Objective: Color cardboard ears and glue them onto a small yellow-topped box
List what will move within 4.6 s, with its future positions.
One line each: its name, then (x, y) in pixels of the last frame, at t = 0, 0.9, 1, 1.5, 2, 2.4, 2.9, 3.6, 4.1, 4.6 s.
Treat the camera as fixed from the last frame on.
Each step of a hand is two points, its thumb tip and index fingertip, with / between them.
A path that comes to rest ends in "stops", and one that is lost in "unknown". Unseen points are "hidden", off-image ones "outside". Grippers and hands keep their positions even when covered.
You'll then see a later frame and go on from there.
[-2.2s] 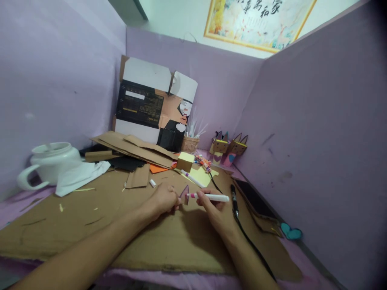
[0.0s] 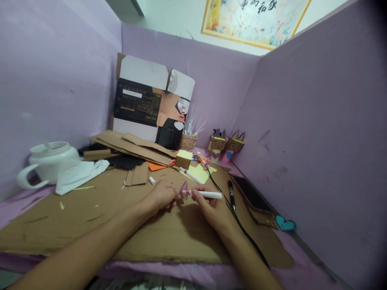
right hand: (192, 191)/(191, 195) (196, 189)/(194, 192) (195, 189)/(194, 191) (195, 190)/(193, 191) (195, 190)/(193, 193) (194, 191)/(192, 193) (193, 192)/(192, 196) (198, 188)/(195, 186) (196, 191)/(195, 195) (194, 193)/(193, 198)

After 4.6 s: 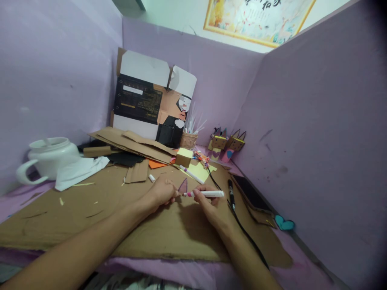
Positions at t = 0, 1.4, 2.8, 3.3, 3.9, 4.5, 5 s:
white marker with pink tip: (204, 194) (202, 188) (198, 204) (198, 203) (201, 202) (204, 200) (203, 198)
pink triangular cardboard ear: (183, 188) (184, 196) (180, 200) stops
left hand: (177, 195)/(178, 196) (181, 188)/(179, 191) (177, 192)/(178, 194) stops
right hand: (194, 191)/(193, 196) (192, 195)/(194, 183) (190, 202)/(187, 206) (189, 201)/(188, 206) (191, 198)/(192, 205) (194, 196)/(194, 203) (195, 195)/(194, 201)

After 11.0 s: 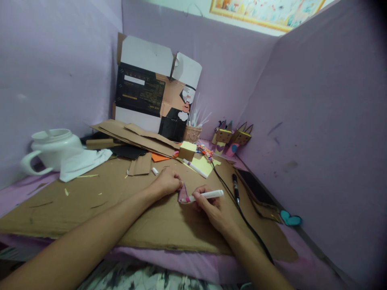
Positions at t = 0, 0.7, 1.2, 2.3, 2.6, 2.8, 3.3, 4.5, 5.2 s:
white marker with pink tip: (204, 196) (213, 192) (208, 195) (204, 192) (205, 192) (203, 193) (202, 194) (206, 191) (204, 191)
right hand: (196, 191)/(195, 198) (205, 186)/(203, 194) (200, 191)/(199, 199) (196, 191)/(193, 192) (197, 190)/(194, 192) (195, 191)/(193, 195) (194, 192)/(190, 195) (198, 188)/(195, 193) (196, 189)/(192, 188)

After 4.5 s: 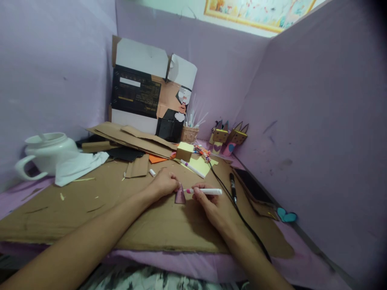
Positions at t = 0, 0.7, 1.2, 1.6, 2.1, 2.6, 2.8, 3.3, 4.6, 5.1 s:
white marker with pink tip: (203, 191) (201, 191) (200, 192) (215, 183) (197, 170) (197, 173) (197, 172) (209, 167) (207, 168) (200, 172)
pink triangular cardboard ear: (180, 196) (181, 196) (180, 196) (182, 193) (180, 180) (181, 181) (181, 180) (193, 169) (191, 170) (186, 175)
pink triangular cardboard ear: hidden hidden hidden hidden hidden hidden hidden (166, 177) hidden (179, 175)
left hand: (177, 187)/(179, 190) (178, 186)/(180, 190) (177, 186)/(179, 189) (178, 183)/(180, 186) (178, 169)/(178, 173) (181, 170)/(183, 173) (179, 163)/(180, 169) (171, 176)/(161, 180) unknown
right hand: (195, 188)/(193, 193) (192, 189)/(189, 188) (192, 191)/(189, 192) (205, 179)/(201, 177) (187, 179)/(187, 169) (188, 182)/(188, 171) (189, 181)/(189, 170) (199, 170)/(202, 162) (197, 171)/(199, 164) (192, 178)/(193, 168)

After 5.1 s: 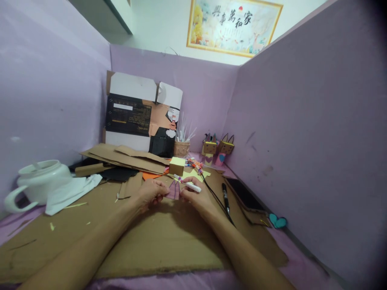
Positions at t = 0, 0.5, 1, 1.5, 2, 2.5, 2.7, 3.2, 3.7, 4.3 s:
pink triangular cardboard ear: (172, 192) (174, 193) (175, 197) (177, 199) (178, 199) (180, 199) (178, 199) (175, 194) (176, 197) (178, 199)
left hand: (171, 191)/(166, 193) (174, 193)/(170, 193) (172, 197)/(173, 198) (176, 198)/(175, 199) (176, 198)/(176, 200) (178, 198)/(177, 199) (177, 197)/(176, 198) (177, 192)/(173, 194) (176, 196)/(175, 197) (177, 198)/(176, 200)

